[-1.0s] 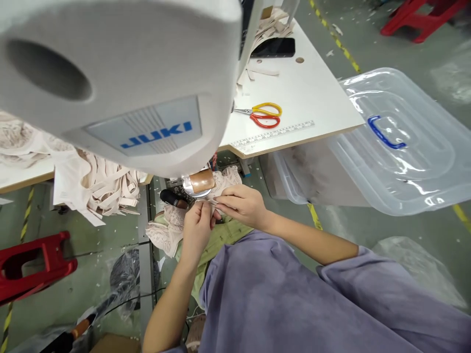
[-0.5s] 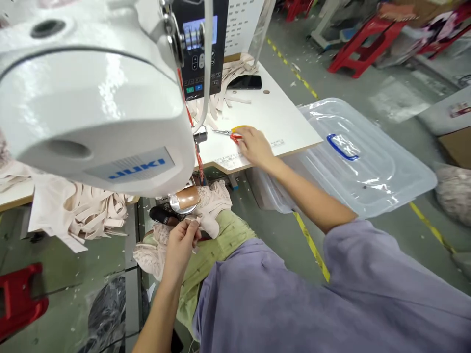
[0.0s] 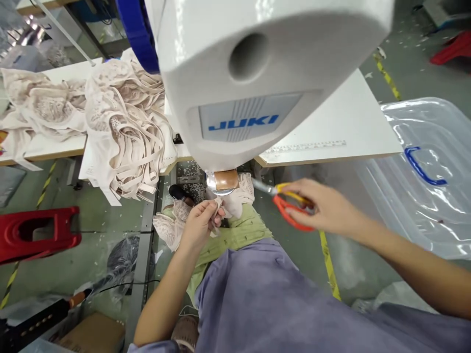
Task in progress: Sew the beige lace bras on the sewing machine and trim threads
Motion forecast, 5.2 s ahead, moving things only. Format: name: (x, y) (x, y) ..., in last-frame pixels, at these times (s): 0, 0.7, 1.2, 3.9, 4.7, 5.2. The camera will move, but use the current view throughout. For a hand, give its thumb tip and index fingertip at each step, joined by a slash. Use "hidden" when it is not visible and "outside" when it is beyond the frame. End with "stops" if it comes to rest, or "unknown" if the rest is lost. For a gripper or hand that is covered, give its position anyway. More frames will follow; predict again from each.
red and yellow handled scissors: (286, 200) (263, 218) (242, 219) hidden (294, 117) (294, 117)
beige lace bra: (224, 208) (224, 210) (220, 211) (207, 187) (209, 186) (214, 183)
left hand: (220, 203)/(218, 211) (217, 204)/(216, 215) (216, 204)/(214, 214) (227, 204)/(221, 174) (226, 205)/(220, 175) (225, 202)/(217, 177)
right hand: (289, 201)/(282, 188) (266, 225)/(259, 214) (245, 227)/(239, 214) (228, 149)/(226, 151) (231, 148)/(229, 149) (240, 139)/(239, 139)

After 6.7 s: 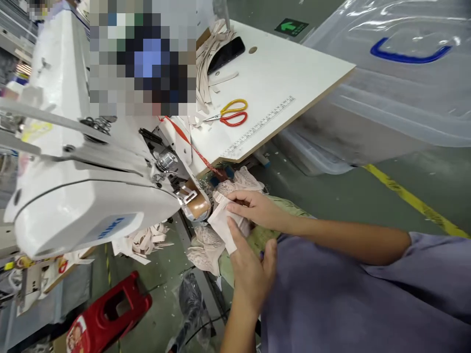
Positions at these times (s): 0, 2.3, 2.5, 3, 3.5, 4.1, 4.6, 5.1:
beige lace bra: (227, 218) (197, 291) (194, 294) (182, 304) (189, 319) (179, 341) outside (238, 245)
left hand: (271, 243)/(230, 217) (162, 340)/(166, 315) (157, 350)/(160, 324) outside/(148, 331) outside/(159, 337) outside outside (285, 290)/(269, 263)
right hand: (227, 207)/(223, 210) (217, 232)/(218, 229) (213, 229)/(216, 229) (214, 250)/(210, 247) (210, 260)/(207, 255) (190, 288)/(189, 279) (194, 286)/(195, 274) (238, 262)/(229, 252)

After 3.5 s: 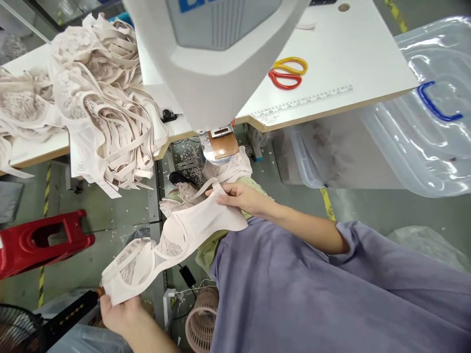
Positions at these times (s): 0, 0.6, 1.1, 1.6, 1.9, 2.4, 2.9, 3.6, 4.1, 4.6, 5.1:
beige lace bra: (160, 253) (141, 270) (136, 281) (247, 197) (258, 179) (238, 160) (221, 175) (207, 221) (292, 181) (272, 162) (257, 165)
beige bra strap: hidden hidden hidden hidden hidden hidden hidden hidden hidden (261, 16) (271, 145)
left hand: (107, 287)/(111, 265) (91, 310)/(95, 287) (78, 329)/(73, 301) (279, 245)/(275, 220) (237, 192)/(234, 180) (217, 178)/(218, 170) (224, 186)/(224, 184) (214, 218)/(216, 230) (267, 158)/(262, 171) (265, 161)/(263, 160) (273, 160)/(274, 179)
right hand: (215, 200)/(207, 197) (182, 222)/(178, 215) (181, 223)/(180, 214) (242, 211)/(231, 202) (289, 176)/(272, 172) (274, 147)/(271, 150) (226, 176)/(224, 164) (224, 229)/(226, 223) (299, 144)/(311, 139) (267, 7)/(264, 18) (262, 155)/(258, 166)

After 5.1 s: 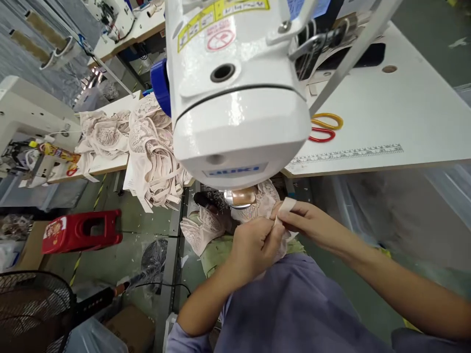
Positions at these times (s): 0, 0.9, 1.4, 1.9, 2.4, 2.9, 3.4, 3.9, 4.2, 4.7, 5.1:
beige lace bra: (269, 224) (255, 221) (259, 218) (259, 215) (260, 214) (263, 211) (259, 210) (259, 208) (261, 212) (256, 209) (258, 207)
left hand: (283, 226)/(285, 240) (240, 205)/(241, 193) (245, 202)/(251, 195) (243, 196)/(247, 193) (244, 196)/(249, 193) (238, 201)/(242, 196) (233, 202)/(237, 196) (232, 203)/(226, 193) (235, 205)/(236, 194) (232, 198)/(237, 190) (233, 198)/(237, 192)
right hand: (274, 217)/(273, 222) (245, 165)/(245, 166) unknown

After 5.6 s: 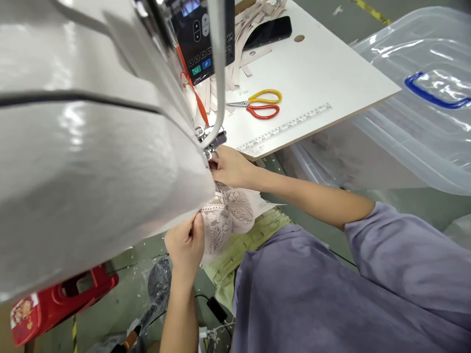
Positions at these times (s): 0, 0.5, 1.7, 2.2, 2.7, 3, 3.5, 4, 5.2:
beige lace bra: (228, 215) (223, 218) (250, 251) (246, 261) (228, 241) (230, 256) (239, 253) (234, 269) (233, 263)
beige bra strap: hidden hidden (246, 181) (245, 207) (244, 223) (226, 242) (232, 244) (228, 247) (223, 249)
left hand: (198, 216)/(200, 206) (187, 218)/(186, 211) (278, 257)/(269, 275) (216, 271)/(216, 274) (196, 242)/(201, 237) (218, 253)/(222, 241) (226, 250)/(228, 253) (221, 257)/(226, 253) (216, 245)/(221, 247)
right hand: (204, 172)/(203, 171) (202, 174)/(200, 173) (250, 184)/(247, 187) unknown

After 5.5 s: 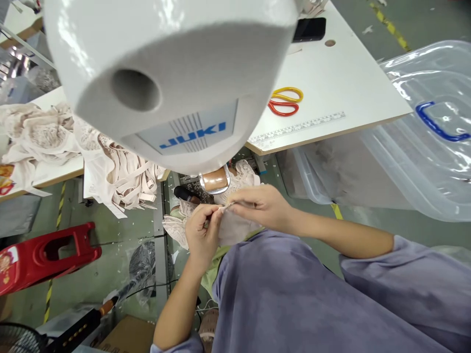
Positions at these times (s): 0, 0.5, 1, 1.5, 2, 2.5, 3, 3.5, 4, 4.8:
beige lace bra: (234, 224) (238, 221) (237, 221) (235, 202) (233, 201) (231, 202) (236, 190) (236, 190) (234, 191) (231, 190)
beige bra strap: (229, 206) (241, 201) (242, 204) (225, 177) (221, 180) (226, 178) hidden hidden hidden hidden
left hand: (218, 211)/(222, 211) (226, 213)/(227, 213) (227, 210)/(227, 217) (209, 196)/(213, 191) (204, 197)/(211, 183) (204, 197)/(216, 181) (206, 191)/(213, 181) (208, 189)/(214, 180) (205, 191)/(212, 181) (205, 192)/(203, 184)
right hand: (230, 205)/(228, 211) (237, 207)/(233, 214) (236, 213)/(232, 214) (225, 177)/(237, 182) (221, 181)/(216, 175) (230, 186)/(231, 161) (227, 166)/(216, 164) (225, 164)/(211, 159) (223, 166)/(209, 157) (231, 172)/(227, 164)

